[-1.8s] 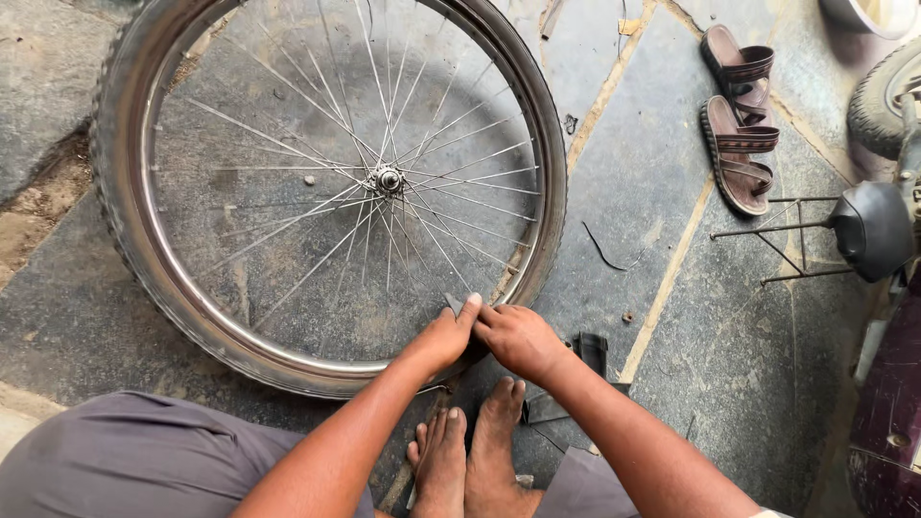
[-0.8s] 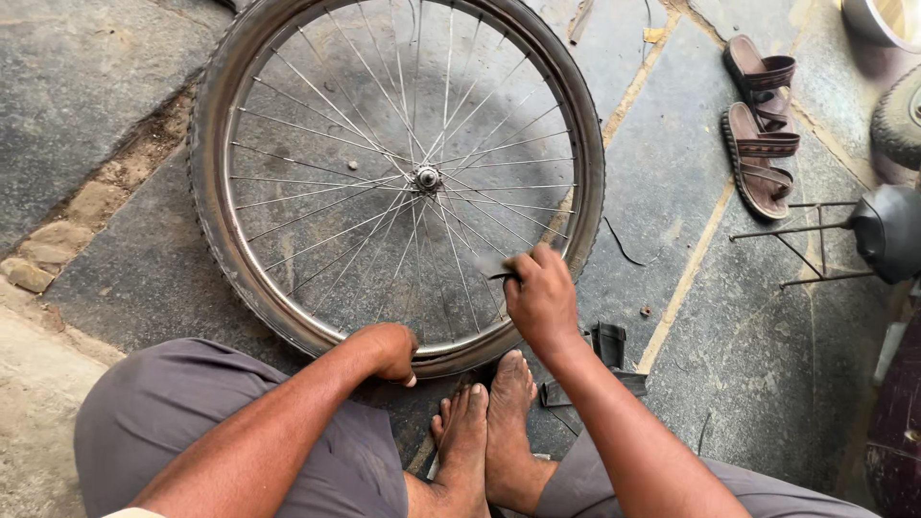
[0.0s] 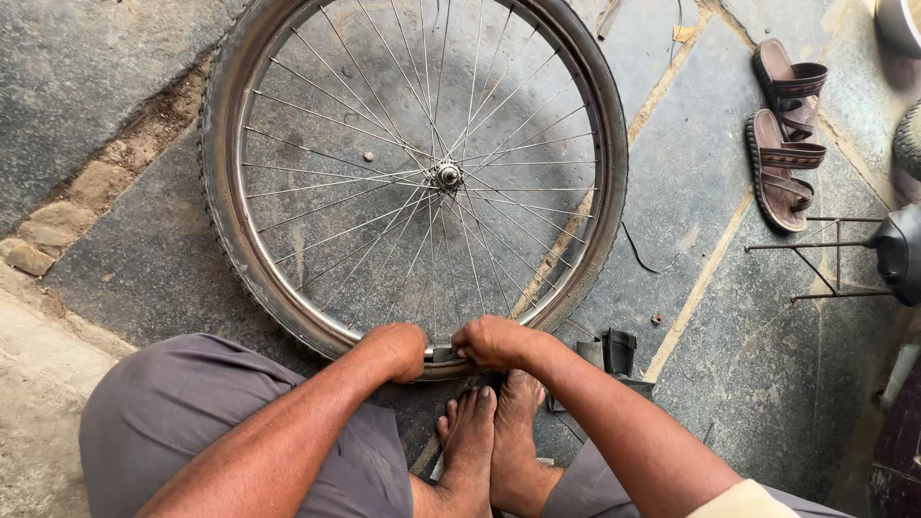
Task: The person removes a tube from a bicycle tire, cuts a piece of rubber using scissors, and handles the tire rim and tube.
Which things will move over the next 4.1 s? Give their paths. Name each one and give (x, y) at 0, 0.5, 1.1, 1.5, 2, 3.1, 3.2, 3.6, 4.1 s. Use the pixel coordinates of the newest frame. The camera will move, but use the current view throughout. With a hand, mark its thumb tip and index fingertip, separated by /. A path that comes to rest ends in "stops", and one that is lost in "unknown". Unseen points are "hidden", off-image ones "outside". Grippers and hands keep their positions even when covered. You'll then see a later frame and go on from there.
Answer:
spoked bicycle wheel with tire: (423, 173) (422, 165) (430, 159) (427, 152) (429, 147) (415, 148) (416, 156) (415, 172) (413, 175)
left hand: (409, 365)/(419, 355) (493, 300)/(520, 256) (489, 281)/(518, 247) (489, 279)/(518, 246) (494, 276)/(523, 243) (545, 258)/(562, 213) (541, 258)/(552, 212) (535, 257)/(545, 217) (533, 260)/(542, 223)
right hand: (460, 357)/(459, 352) (471, 374)/(466, 359) (486, 383)/(470, 346) (483, 388)/(472, 347) (476, 366)/(473, 330) (565, 245)/(598, 234) (570, 253)/(597, 243) (594, 268)/(609, 256) (590, 269)/(600, 256)

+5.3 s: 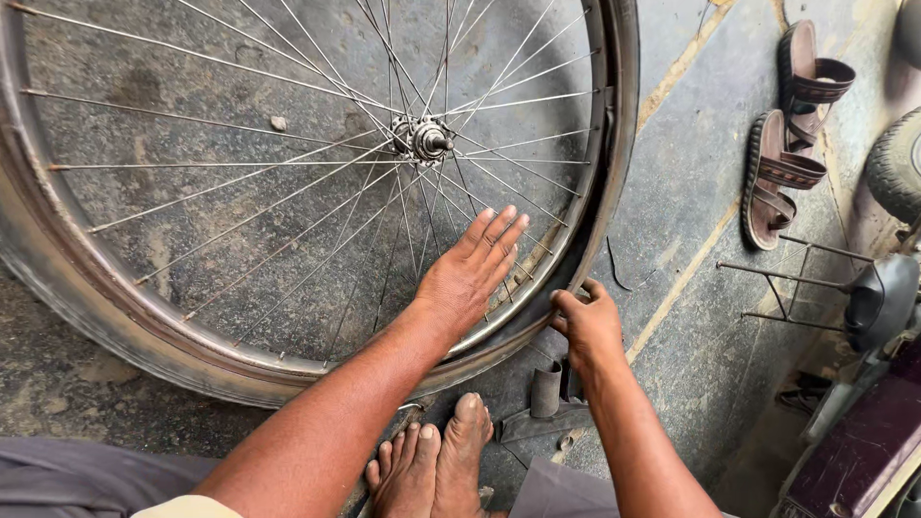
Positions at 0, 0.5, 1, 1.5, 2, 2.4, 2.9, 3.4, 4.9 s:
curled gray rubber piece: (545, 391) (545, 391) (545, 391) (545, 391) (545, 391) (545, 391) (545, 391) (545, 391) (557, 359)
left hand: (490, 285)/(515, 243) (482, 284)/(507, 240) (488, 274)/(520, 239) (488, 273)/(518, 240) (490, 279)/(518, 243) (488, 277)/(518, 244) (491, 276)/(518, 244) (486, 283)/(515, 246) (458, 401)/(467, 365)
right hand: (556, 294)/(571, 278) (571, 303)/(570, 279) (561, 286)/(568, 266) (576, 237)/(605, 229) (598, 246)/(599, 232) (597, 243)/(603, 236) (600, 245)/(604, 234) (582, 252)/(600, 241) (575, 354)/(582, 314)

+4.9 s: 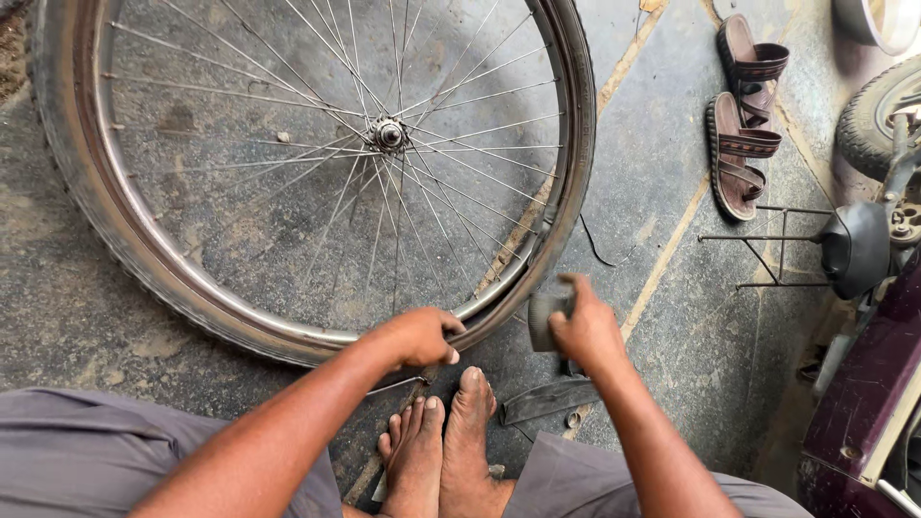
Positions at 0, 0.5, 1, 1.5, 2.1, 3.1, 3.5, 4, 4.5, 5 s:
curled gray rubber piece: (545, 322) (535, 326) (521, 321) (555, 294) (497, 312) hidden hidden hidden hidden hidden
left hand: (456, 364)/(463, 335) (474, 361)/(495, 316) (473, 359)/(499, 318) (471, 355)/(501, 324) (469, 358)/(497, 322) (479, 321)/(482, 314) (467, 338)/(485, 305) (388, 220)/(380, 153) (416, 241)/(437, 195) (476, 263)/(499, 218)
right hand: (558, 313)/(562, 278) (524, 281)/(530, 308) (527, 294)/(525, 297) (556, 291)/(551, 248) (513, 303)/(507, 304) (505, 306)/(499, 298) (585, 282)/(583, 268) (474, 309)/(481, 312) (494, 291)/(520, 292) (532, 276)/(544, 267)

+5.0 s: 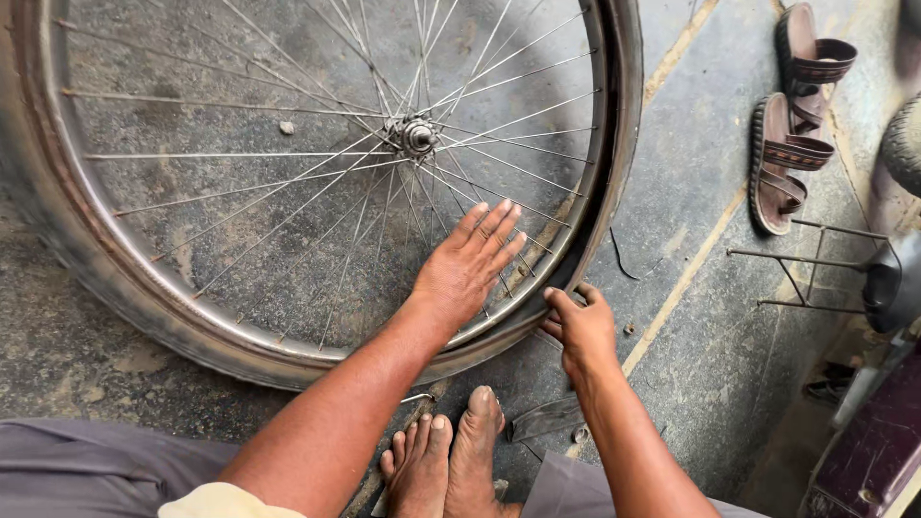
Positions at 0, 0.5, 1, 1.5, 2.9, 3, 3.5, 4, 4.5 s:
right hand: (552, 292)/(564, 281) (562, 302)/(566, 287) (563, 302)/(562, 289) (551, 293)/(552, 287) (602, 75)/(632, 92) (610, 70)/(631, 94) (524, 313)/(536, 319) (513, 298)/(533, 297) (564, 309)/(566, 290)

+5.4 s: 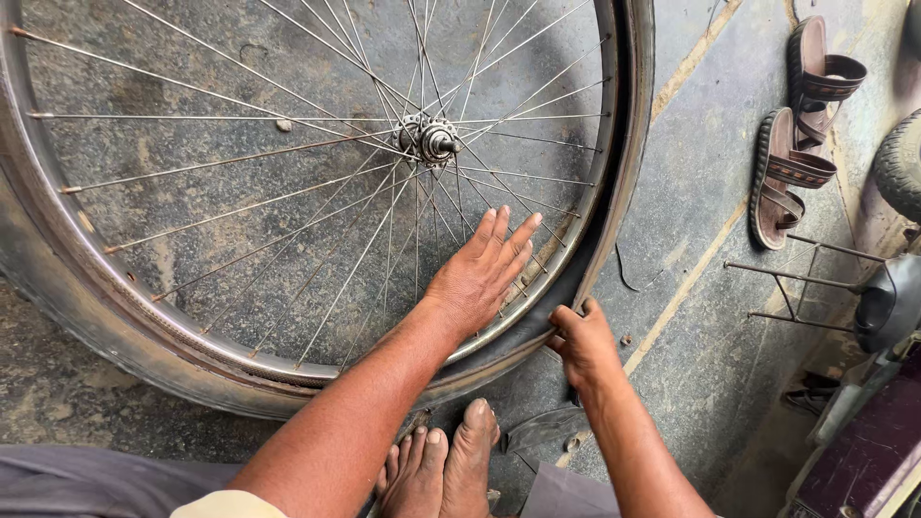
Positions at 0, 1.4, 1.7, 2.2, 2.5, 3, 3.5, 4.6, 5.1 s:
left hand: (509, 290)/(530, 241) (500, 284)/(522, 243) (499, 284)/(523, 244) (498, 285)/(523, 243) (499, 285)/(524, 244) (497, 282)/(524, 245) (522, 302)/(558, 257) (490, 303)/(518, 257) (492, 303)/(519, 256)
right hand: (553, 312)/(562, 292) (569, 312)/(587, 263) (570, 317)/(585, 267) (557, 288)/(595, 268) (588, 250)/(613, 241) (602, 257)/(605, 240) (498, 318)/(520, 310) (555, 337)/(560, 325) (553, 334)/(565, 319)

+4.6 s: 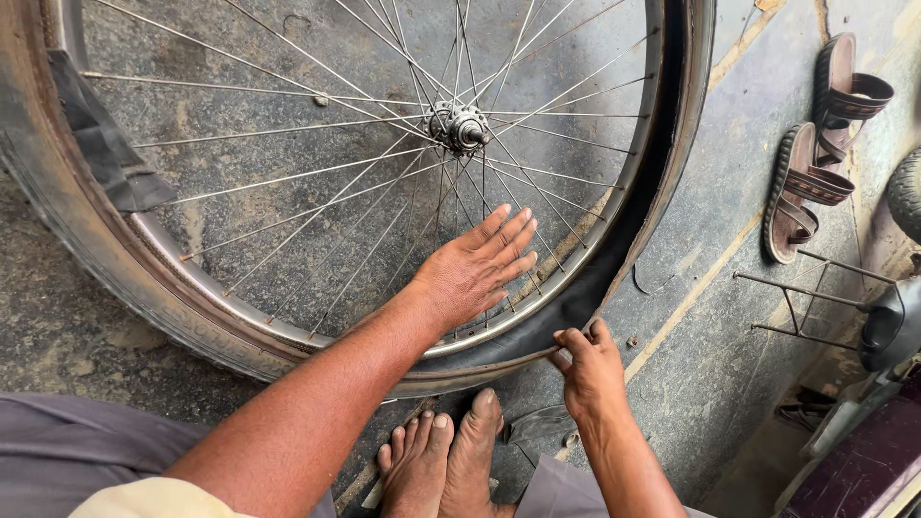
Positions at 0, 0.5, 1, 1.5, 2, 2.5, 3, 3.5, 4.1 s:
spoked bicycle wheel with tire: (377, 121) (381, 121) (380, 118) (380, 114) (381, 111) (390, 107) (401, 104) (433, 190) (433, 190)
long flat inner tube strip: (540, 424) (540, 424) (540, 424) (540, 424) (540, 424) (599, 476) outside hidden hidden
left hand: (504, 295)/(535, 251) (506, 295)/(536, 251) (504, 297)/(535, 251) (506, 297)/(538, 250) (504, 295)/(535, 249) (504, 301)/(538, 256) (494, 416)/(515, 364) outside/(519, 460) outside/(475, 512)
right hand: (563, 334)/(569, 322) (562, 330)/(574, 316) (558, 324)/(568, 312) (488, 331)/(491, 338) (505, 363)/(502, 356) (581, 429)/(584, 409) (547, 432)/(558, 405) outside outside

